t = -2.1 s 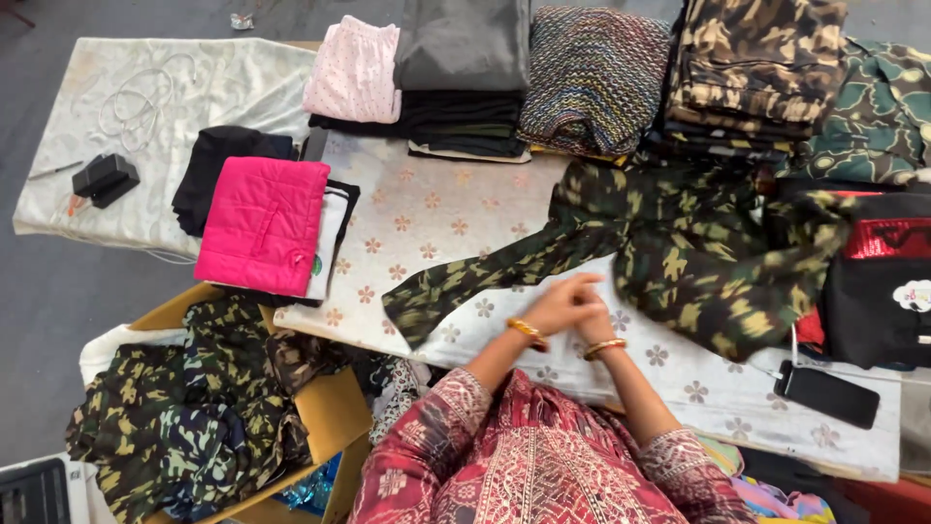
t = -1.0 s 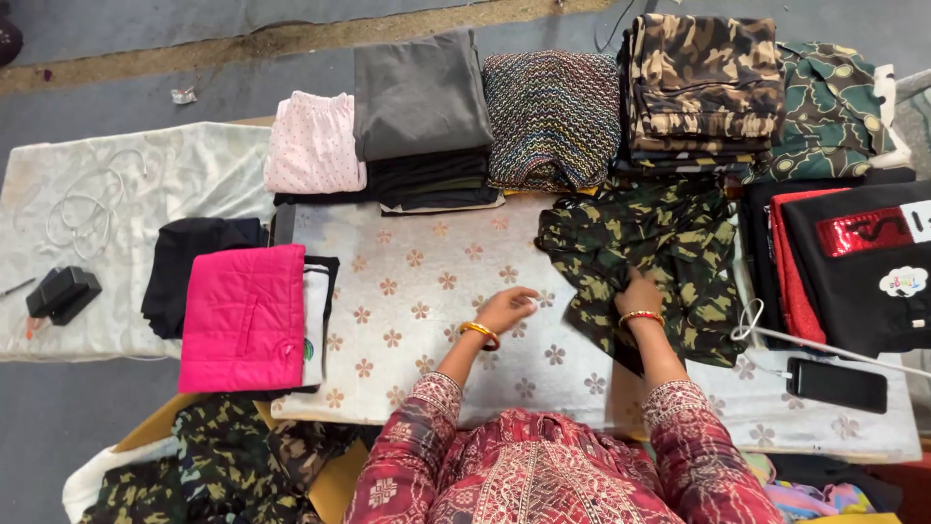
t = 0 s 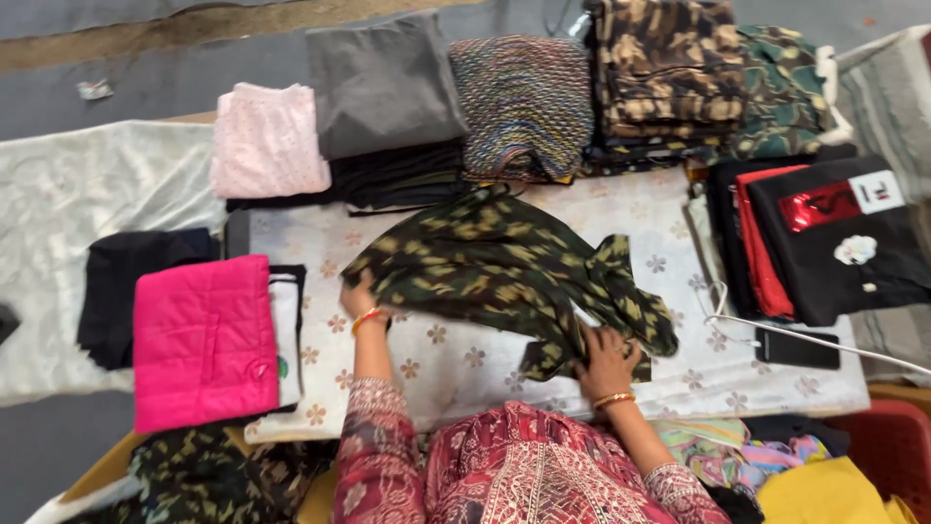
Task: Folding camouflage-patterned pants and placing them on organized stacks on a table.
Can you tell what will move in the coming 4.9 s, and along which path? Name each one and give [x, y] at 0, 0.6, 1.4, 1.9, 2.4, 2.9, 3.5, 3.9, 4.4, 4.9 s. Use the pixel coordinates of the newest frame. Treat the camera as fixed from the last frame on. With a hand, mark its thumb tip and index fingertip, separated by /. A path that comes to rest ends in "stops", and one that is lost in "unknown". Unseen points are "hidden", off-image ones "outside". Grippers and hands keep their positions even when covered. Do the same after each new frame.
green camouflage pants: [502, 269] [463, 300] [492, 295] [496, 302] [478, 306] [494, 290] [491, 292] [489, 281] [478, 280] [472, 290]
left hand: [372, 272]/[361, 268] [373, 347]/[350, 332] [383, 348]/[356, 320] [358, 375]/[331, 361] [341, 396]/[315, 374] [411, 329]/[394, 300] [370, 264]/[344, 251] [356, 256]/[345, 255] [339, 285]/[337, 272] [311, 274]/[317, 256]
right hand: [573, 363]/[587, 325] [645, 288]/[645, 270] [663, 252]/[688, 232] [633, 312]/[663, 297] [735, 314]/[739, 299] [610, 301]/[602, 292] [610, 244]/[603, 224] [641, 240]/[640, 231] [586, 225]/[581, 206] [607, 227]/[612, 217]

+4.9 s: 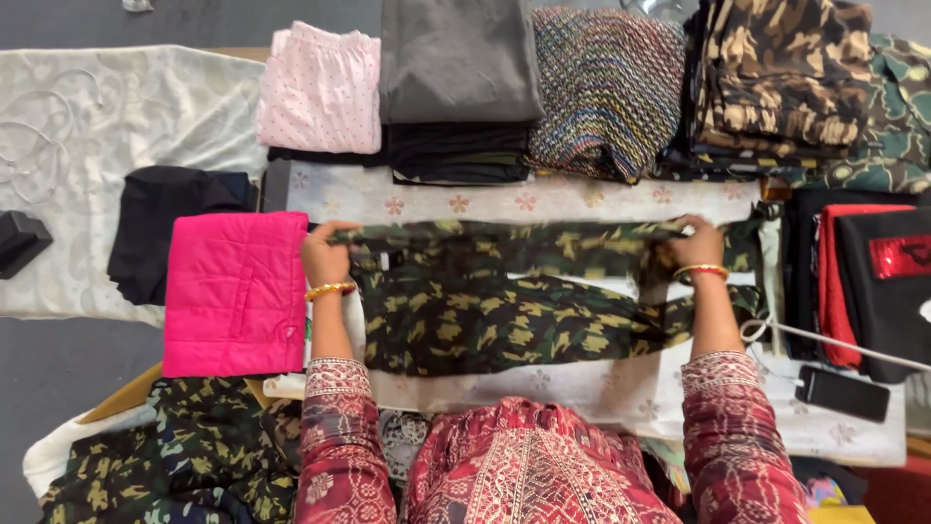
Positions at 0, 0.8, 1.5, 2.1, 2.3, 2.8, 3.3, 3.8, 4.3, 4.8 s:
green camouflage pants: [524, 298] [531, 307] [535, 301] [526, 302] [527, 303] [520, 303] [518, 305] [519, 296] [551, 240] [546, 287]
left hand: [348, 245]/[356, 228] [355, 332]/[348, 323] [378, 325]/[354, 322] [363, 337]/[343, 333] [366, 338]/[345, 334] [367, 337]/[342, 341] [348, 322]/[352, 326] [336, 296]/[335, 296] [306, 274]/[311, 275] [341, 301]/[335, 300]
right hand: [662, 242]/[670, 231] [676, 340]/[676, 332] [682, 328]/[690, 326] [703, 336]/[714, 322] [704, 334]/[704, 327] [645, 302]/[655, 302] [692, 321]/[691, 327] [706, 291]/[710, 297] [800, 276]/[789, 284] [749, 300]/[758, 301]

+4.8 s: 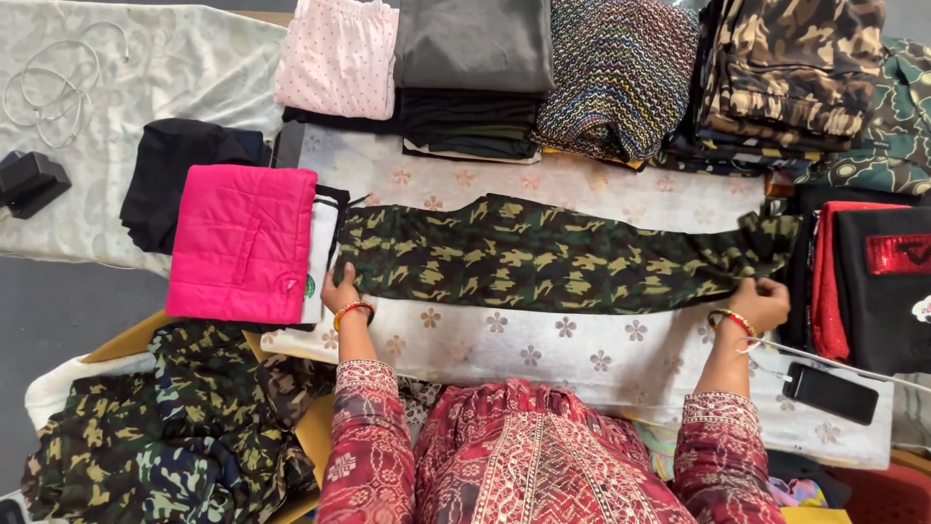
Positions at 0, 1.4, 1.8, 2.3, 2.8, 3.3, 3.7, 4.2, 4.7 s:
left hand: [349, 262]/[343, 261] [360, 264]/[342, 267] [365, 270]/[352, 268] [370, 282]/[350, 275] [407, 253]/[389, 231] [373, 249]/[371, 230] [354, 252]/[341, 218] [373, 254]/[365, 251] [429, 246]/[426, 240]
right hand: [752, 281]/[761, 282] [756, 297]/[772, 284] [759, 290]/[765, 282] [794, 286]/[805, 277] [521, 299]/[515, 268] [430, 297]/[420, 261] [415, 303]/[409, 261] [410, 259]/[404, 215] [407, 255]/[394, 214]

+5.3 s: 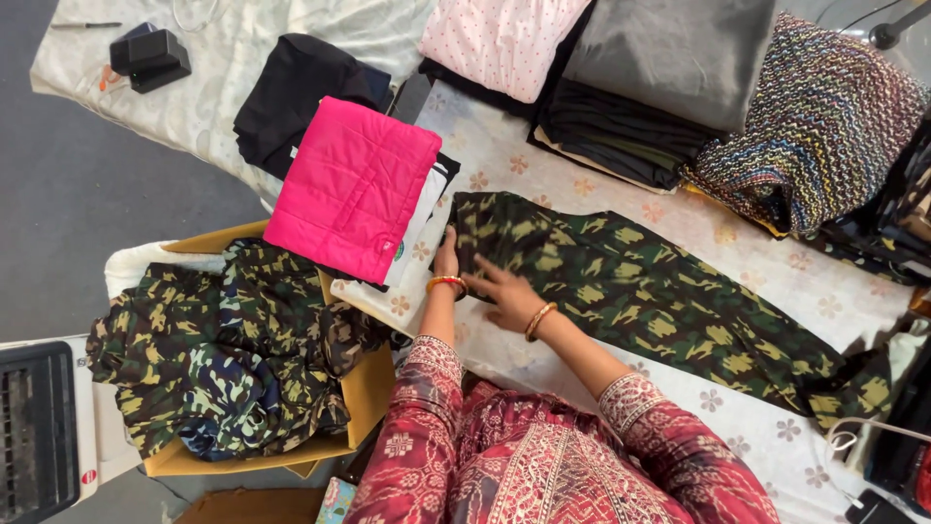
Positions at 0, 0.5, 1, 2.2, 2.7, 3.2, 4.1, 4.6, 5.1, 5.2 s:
green camouflage pants: [640, 291] [628, 296] [620, 294] [585, 291] [591, 306] [586, 301] [591, 309] [564, 298] [549, 291] [547, 291]
left hand: [458, 231]/[467, 235] [458, 258]/[439, 220] [445, 263]/[425, 232] [405, 243]/[397, 240] [458, 289]/[432, 257] [455, 286]/[407, 276] [433, 286]/[398, 275] [521, 300]/[526, 286] [549, 311]/[549, 300] [542, 303]/[543, 294]
right hand: [489, 311]/[471, 270] [591, 333]/[587, 310] [635, 350]/[639, 338] [610, 365]/[614, 358] [710, 385]/[732, 371] [778, 424]/[803, 425] [787, 419]/[794, 425] [663, 370]/[661, 360] [685, 363]/[707, 362] [686, 362]/[699, 361]

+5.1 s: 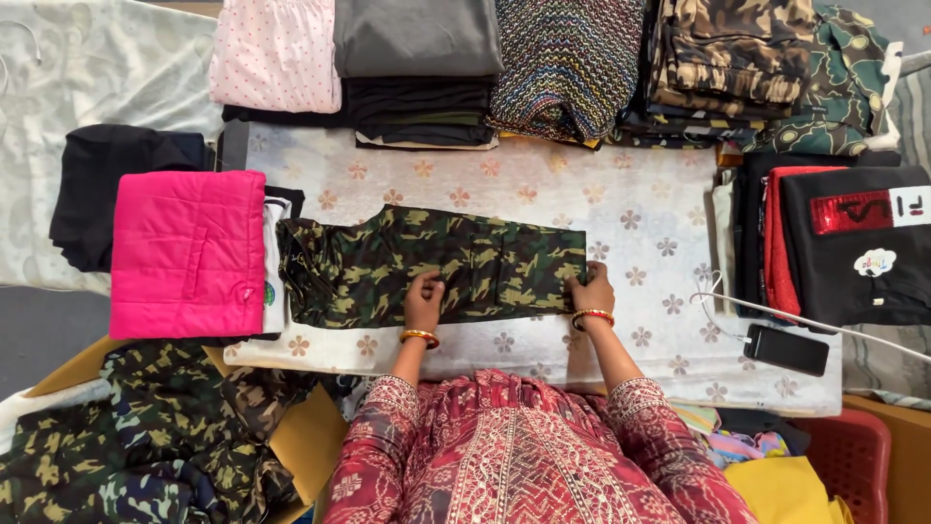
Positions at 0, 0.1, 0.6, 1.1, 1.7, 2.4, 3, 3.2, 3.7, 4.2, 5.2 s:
green camouflage pants: [433, 265] [433, 266] [520, 254] [519, 255] [508, 253] [477, 257] [478, 256] [481, 254] [473, 255] [510, 246] [510, 248]
left hand: [442, 283]/[438, 273] [434, 278]/[433, 270] [417, 279]/[415, 266] [418, 279]/[417, 268] [409, 276]/[417, 268] [407, 279]/[399, 267] [387, 282]/[369, 274] [389, 282]/[371, 275] [382, 280]/[346, 266] [413, 263]/[385, 235] [463, 271]/[462, 238]
right hand: [570, 273]/[588, 264] [572, 273]/[584, 267] [681, 250]/[696, 233] [592, 252]/[614, 244] [557, 261]/[565, 239] [528, 286]/[534, 259] [512, 303]/[517, 268] [512, 304]/[516, 269] [553, 280]/[577, 253] [605, 271]/[622, 257] [488, 292]/[490, 258]

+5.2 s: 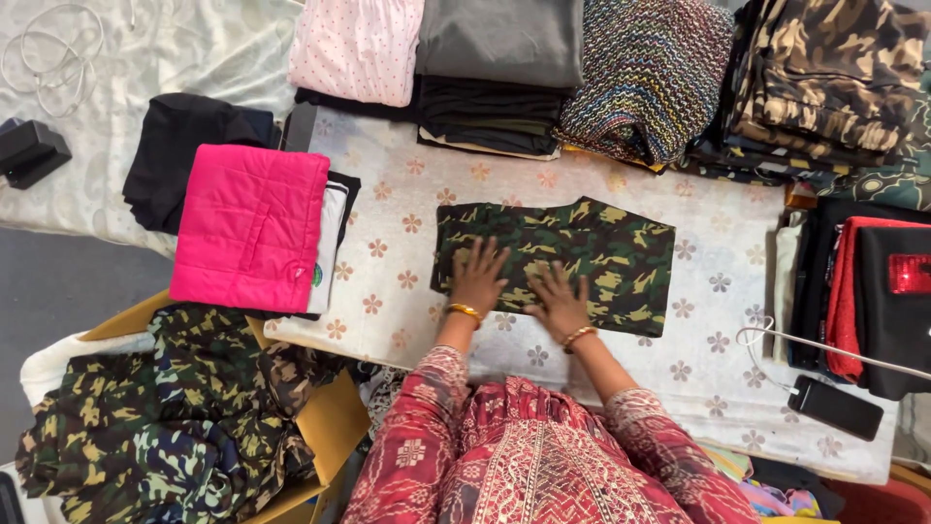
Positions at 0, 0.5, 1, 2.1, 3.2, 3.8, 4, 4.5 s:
green camouflage pants: [556, 265] [558, 261] [555, 259] [556, 259] [501, 249] [498, 246] [496, 248] [567, 201]
left hand: [505, 282]/[509, 249] [506, 289]/[498, 242] [506, 288]/[497, 241] [503, 288]/[498, 242] [455, 249]/[443, 233] [459, 251]/[437, 243] [469, 256]/[453, 253] [551, 243]/[555, 209]
right hand: [528, 306]/[534, 272] [515, 282]/[522, 244] [604, 265]/[634, 234] [632, 294]/[650, 280] [463, 314]/[458, 267] [463, 310]/[457, 269] [465, 313]/[461, 274] [601, 293]/[619, 268]

